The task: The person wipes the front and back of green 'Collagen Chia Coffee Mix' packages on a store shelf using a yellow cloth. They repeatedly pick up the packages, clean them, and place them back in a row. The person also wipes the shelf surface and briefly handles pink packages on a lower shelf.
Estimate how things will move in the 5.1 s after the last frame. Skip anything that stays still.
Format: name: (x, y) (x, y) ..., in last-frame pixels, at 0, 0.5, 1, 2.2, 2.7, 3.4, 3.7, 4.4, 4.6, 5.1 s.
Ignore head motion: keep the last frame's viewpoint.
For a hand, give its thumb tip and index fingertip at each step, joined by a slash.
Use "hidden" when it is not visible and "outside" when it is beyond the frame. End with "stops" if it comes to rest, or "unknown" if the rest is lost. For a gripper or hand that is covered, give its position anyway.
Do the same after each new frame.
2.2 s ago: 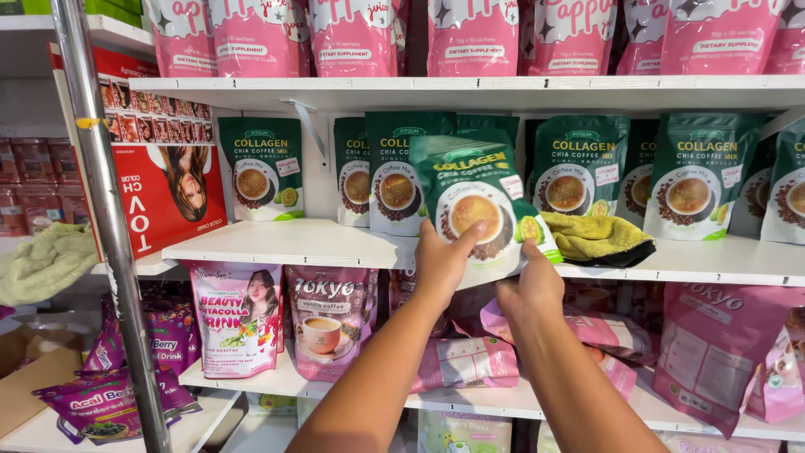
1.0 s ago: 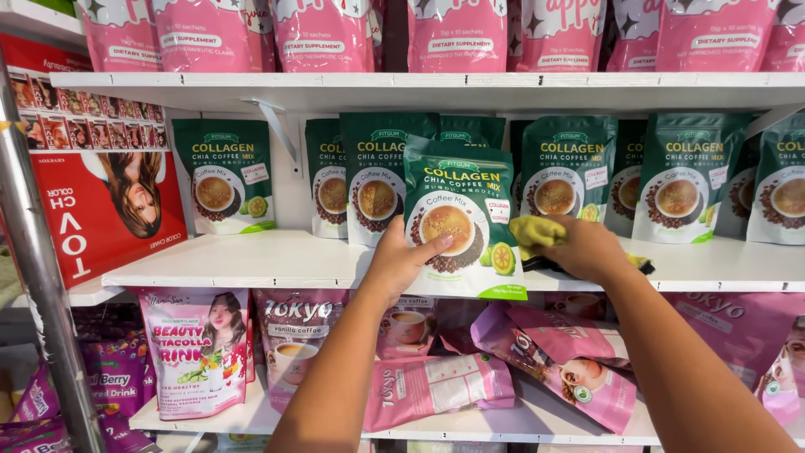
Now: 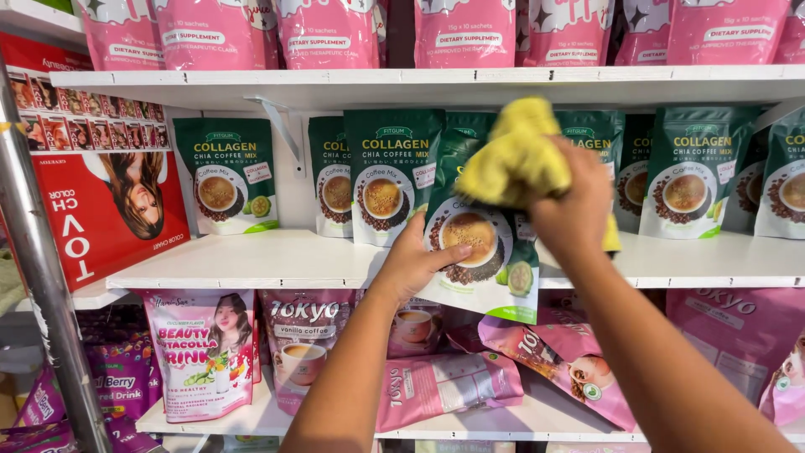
green collagen coffee pouch: (481, 229) (474, 232) (465, 202) (500, 162) (514, 202) (522, 243) (532, 256) (487, 210) stops
yellow cloth with black trim: (528, 164) (502, 207) (521, 229) (555, 197) (635, 223) (569, 199) (548, 201) (516, 206) (522, 198) (530, 201)
left hand: (471, 249)/(453, 206) (461, 249)/(446, 208) (452, 235)/(433, 204) (502, 220)/(484, 184) (476, 239)/(469, 217) (508, 283)/(489, 233) (522, 265)/(499, 220) (475, 229)/(472, 196) stops
right hand: (534, 180)/(547, 140) (510, 225)/(523, 181) (531, 257)/(546, 209) (538, 235)/(593, 183) (581, 263)/(600, 225) (602, 240)/(585, 175) (581, 226)/(554, 166) (545, 221)/(519, 178) (552, 217)/(526, 171) (560, 222)/(541, 171)

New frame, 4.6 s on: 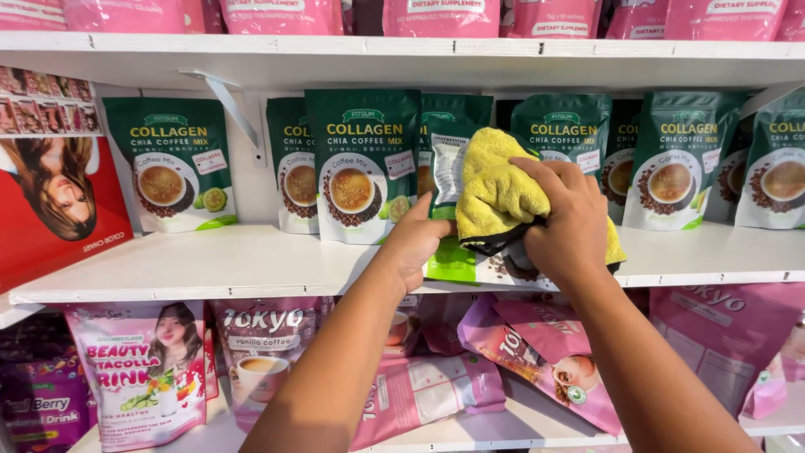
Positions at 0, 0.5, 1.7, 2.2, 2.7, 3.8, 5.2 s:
green collagen coffee pouch: (468, 208) (471, 207) (470, 197) (473, 191) (473, 187) (469, 177) (471, 186)
yellow cloth with black trim: (509, 195) (522, 198) (516, 180) (532, 167) (542, 166) (487, 243) (540, 192)
left hand: (453, 226)/(441, 191) (455, 226)/(445, 194) (457, 231)/(446, 188) (462, 225)/(448, 188) (457, 214)/(434, 187) (411, 178)/(461, 175) (436, 193)/(454, 190)
right hand: (544, 218)/(515, 165) (553, 223)/(532, 164) (519, 209)/(520, 145) (539, 194)/(541, 141) (552, 195)/(551, 141) (484, 289)/(442, 240) (551, 216)/(544, 168)

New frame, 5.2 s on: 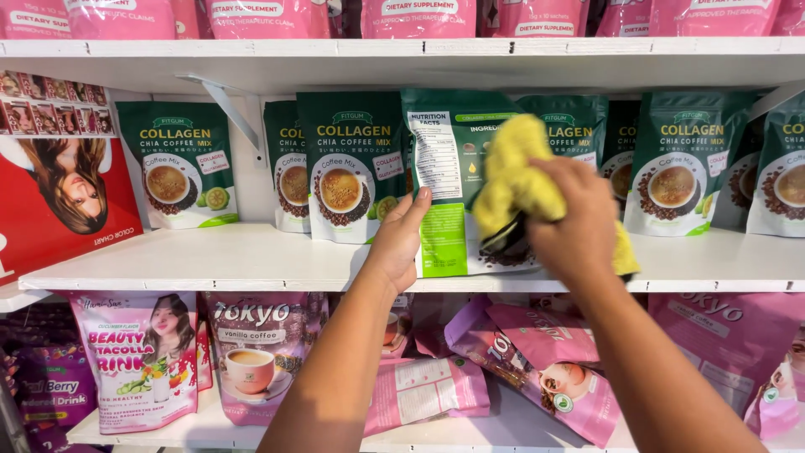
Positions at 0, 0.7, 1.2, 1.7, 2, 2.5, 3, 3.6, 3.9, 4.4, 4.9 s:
green collagen coffee pouch: (463, 184) (459, 183) (454, 182) (369, 173) (323, 173) (311, 162) (343, 162) (451, 139) (504, 156) (509, 157) (526, 170)
yellow cloth with black trim: (528, 189) (515, 193) (511, 203) (464, 224) (438, 226) (367, 236) (371, 245) stops
left hand: (427, 190)/(447, 188) (428, 193)/(448, 192) (422, 191)/(440, 191) (329, 175)/(352, 177) (272, 174)/(297, 176) (259, 165)/(283, 167) (303, 157)/(326, 159) (476, 182)/(456, 157) (490, 205)/(473, 185) (526, 206)/(457, 191) (496, 206)/(456, 190)
right hand: (542, 214)/(533, 165) (526, 221)/(532, 169) (515, 236)/(543, 180) (492, 235)/(485, 200) (484, 225)/(461, 193) (387, 248)/(407, 205) (415, 210)/(418, 177) (489, 204)/(488, 172) (572, 198)/(549, 189) (584, 205)/(573, 197) (548, 222)/(562, 193)

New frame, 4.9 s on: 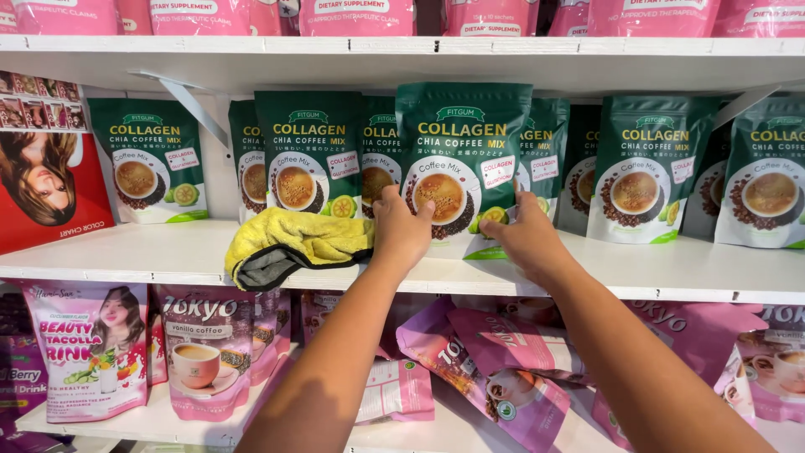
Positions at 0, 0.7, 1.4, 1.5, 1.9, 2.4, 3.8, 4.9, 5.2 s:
green collagen coffee pouch: (462, 170) (444, 167) stops
left hand: (431, 205)/(396, 188) (423, 194)/(391, 168) (422, 192)/(388, 161) (422, 191)/(387, 166) (425, 189)/(393, 184) (427, 189)/(394, 182) (401, 131)/(392, 115) (400, 151)/(407, 103) (406, 159)/(405, 97)
right hand: (481, 222)/(500, 193) (469, 202)/(497, 177) (459, 201)/(496, 167) (463, 188)/(492, 170) (472, 187)/(488, 175) (473, 188)/(498, 187) (472, 179)/(496, 153) (484, 140)/(502, 139) (483, 140)/(501, 132)

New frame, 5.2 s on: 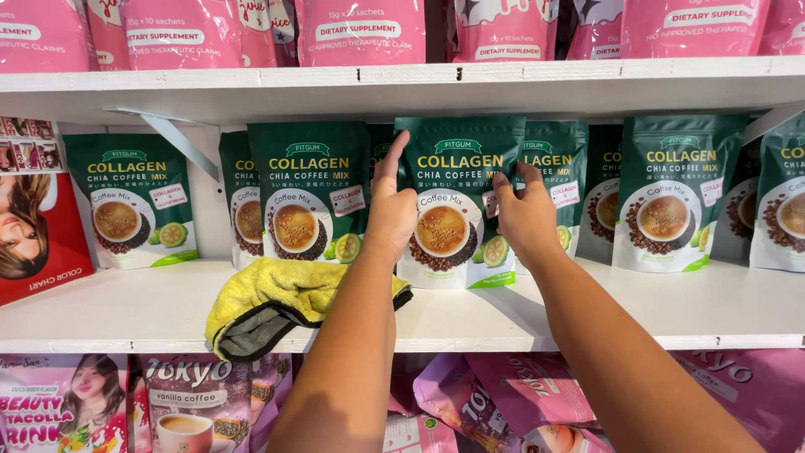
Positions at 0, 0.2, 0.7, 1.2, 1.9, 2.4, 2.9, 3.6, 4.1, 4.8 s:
yellow cloth with black trim: (296, 306) (296, 306) (296, 306) (296, 306) (296, 306) (296, 306) (296, 306) (296, 306) (263, 314) (248, 311)
left hand: (411, 200)/(409, 132) (413, 182)/(404, 134) (392, 168)/(397, 148) (422, 187)/(404, 147) (396, 181)/(397, 186) (442, 221)/(401, 196) (440, 224)/(396, 195) (445, 224)/(391, 191) (398, 255)/(381, 243) (338, 286)/(307, 265)
right hand: (496, 177)/(514, 165) (496, 176)/(515, 166) (494, 177)/(516, 171) (497, 180)/(521, 173) (487, 195)/(519, 179) (481, 208)/(518, 185) (472, 218)/(514, 185) (485, 210)/(532, 170) (442, 234)/(440, 219) (360, 291)/(360, 223)

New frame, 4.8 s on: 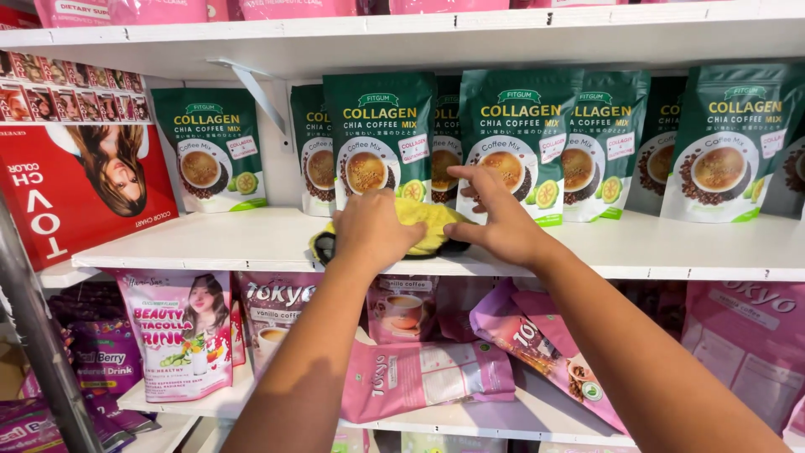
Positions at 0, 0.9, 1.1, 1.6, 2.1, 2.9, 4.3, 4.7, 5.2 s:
yellow cloth with black trim: (402, 230) (446, 229) (445, 220) (457, 225) (518, 225) (520, 225) (518, 236) (430, 244) (375, 247)
left hand: (424, 228)/(392, 210) (428, 185)/(410, 190) (390, 184)/(382, 185) (383, 185)/(390, 196) (470, 198)/(474, 197) (480, 203)/(478, 201) (497, 229)/(483, 211) (393, 219)/(395, 204) (333, 232)/(330, 205)
right hand: (449, 232)/(449, 171) (464, 243)/(456, 217) (466, 233)/(456, 212) (491, 220)/(473, 202) (555, 228)/(547, 222) (549, 241)/(534, 225) (532, 247)/(548, 186) (419, 234)/(422, 194) (341, 246)/(352, 227)

